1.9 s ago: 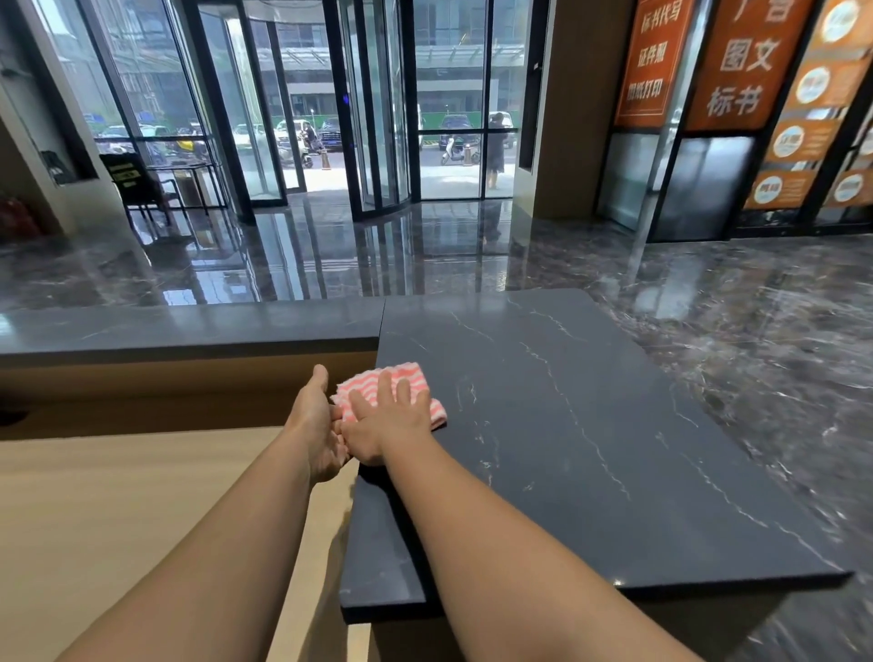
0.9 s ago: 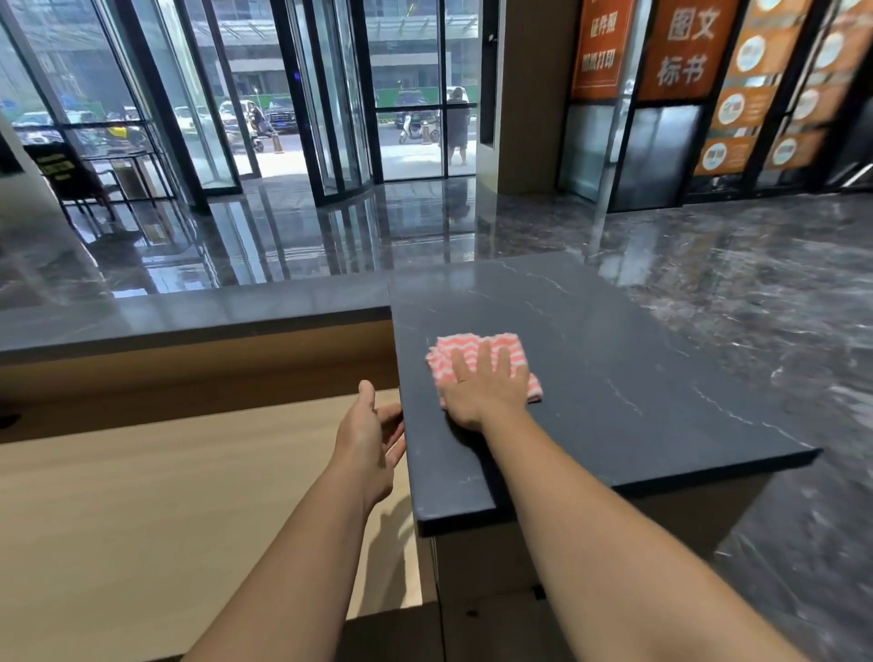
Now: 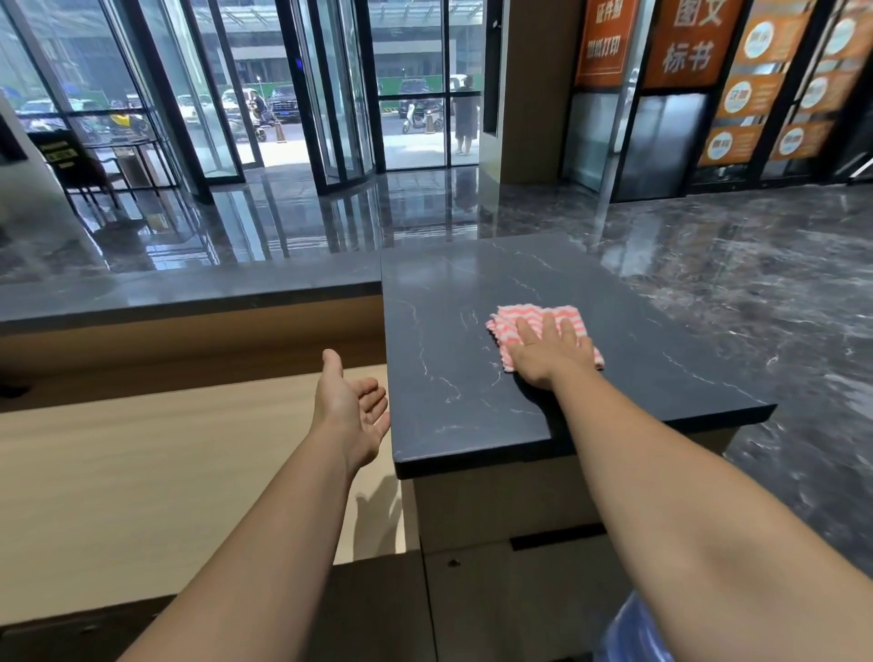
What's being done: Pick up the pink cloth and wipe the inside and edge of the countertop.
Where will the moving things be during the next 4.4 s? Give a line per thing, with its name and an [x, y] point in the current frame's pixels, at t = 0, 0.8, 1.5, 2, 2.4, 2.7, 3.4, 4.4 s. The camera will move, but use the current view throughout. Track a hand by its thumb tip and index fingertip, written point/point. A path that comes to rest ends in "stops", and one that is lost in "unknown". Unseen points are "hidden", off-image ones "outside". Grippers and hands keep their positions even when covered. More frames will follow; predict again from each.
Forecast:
pink and white striped cloth: [543, 336] [441, 378] [526, 379] [472, 403] [588, 386] [493, 411] [551, 397] [387, 364]
left hand: [336, 350]/[379, 382] [337, 357]/[385, 396] [340, 383]/[378, 407] [356, 380]/[391, 407] [373, 381]/[406, 402] [356, 379]/[384, 406] [380, 344]/[429, 377] [341, 367]/[352, 357]
right hand: [514, 337]/[523, 315] [410, 388]/[415, 352] [488, 385]/[504, 347] [444, 416]/[445, 373] [557, 390]/[563, 357] [453, 419]/[465, 375] [520, 403]/[522, 367] [372, 395]/[342, 349]

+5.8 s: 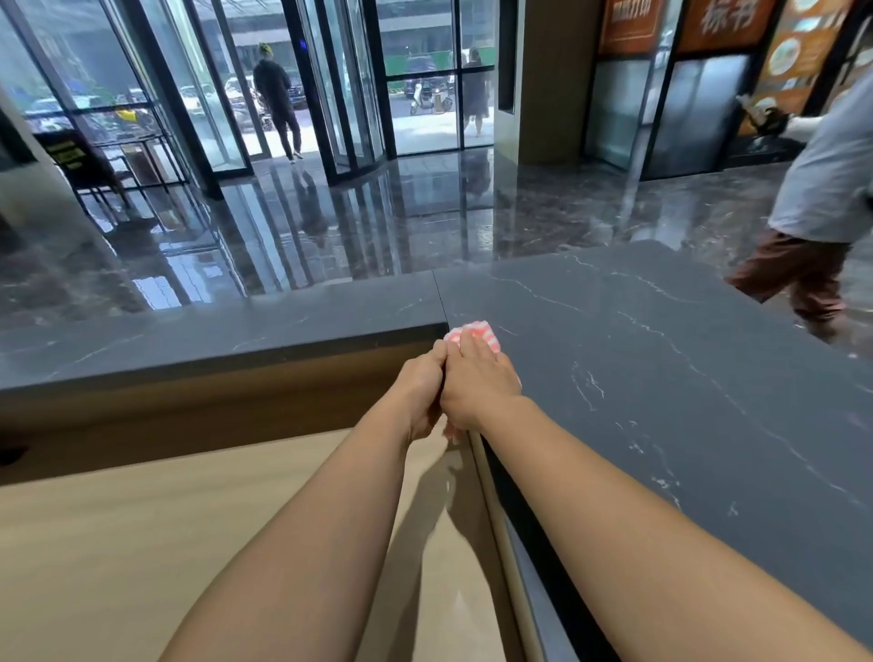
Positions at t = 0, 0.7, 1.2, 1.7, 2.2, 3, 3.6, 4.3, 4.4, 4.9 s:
pink and white striped cloth: [468, 349] [500, 445] [548, 594] outside [684, 641] outside outside [842, 658] [836, 659] outside
left hand: [444, 345]/[471, 358] [462, 444]/[498, 461] [493, 603]/[551, 627] outside outside/[703, 654] outside outside outside outside outside
right hand: [449, 412]/[451, 330] [468, 537]/[472, 416] outside/[498, 566] outside/[559, 659] outside/[672, 640] outside outside outside outside outside

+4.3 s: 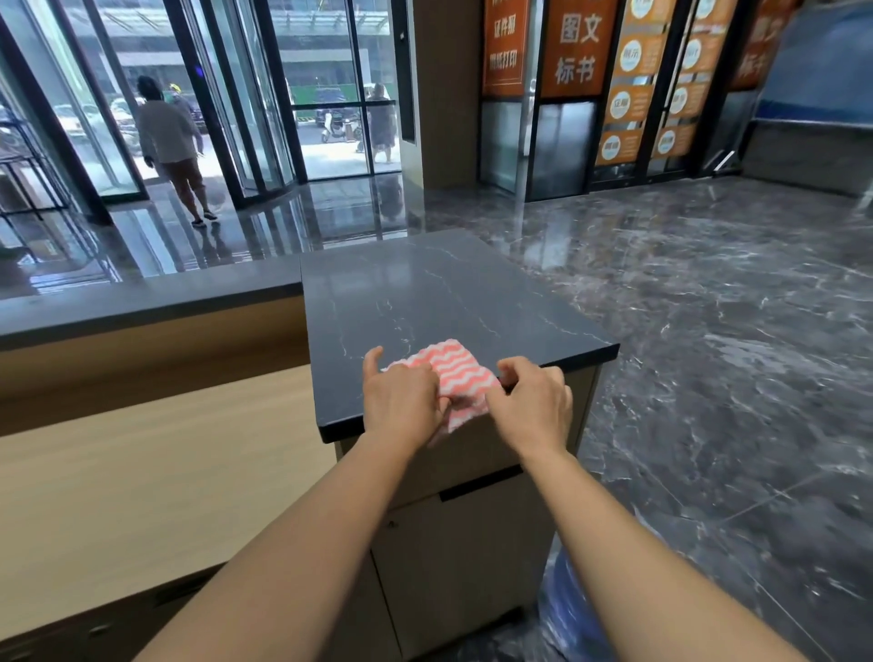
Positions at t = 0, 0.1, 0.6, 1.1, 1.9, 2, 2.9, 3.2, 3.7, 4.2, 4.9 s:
pink and white striped cloth: [449, 381] [448, 383] [454, 402] [547, 395] outside outside outside outside outside outside outside
left hand: [441, 382]/[426, 397] [440, 382]/[422, 401] [449, 381]/[412, 412] [534, 384]/[514, 373] outside outside outside outside outside outside outside
right hand: [494, 376]/[500, 361] [481, 381]/[501, 373] [474, 407]/[476, 403] [583, 383]/[586, 382] outside outside outside outside outside outside outside

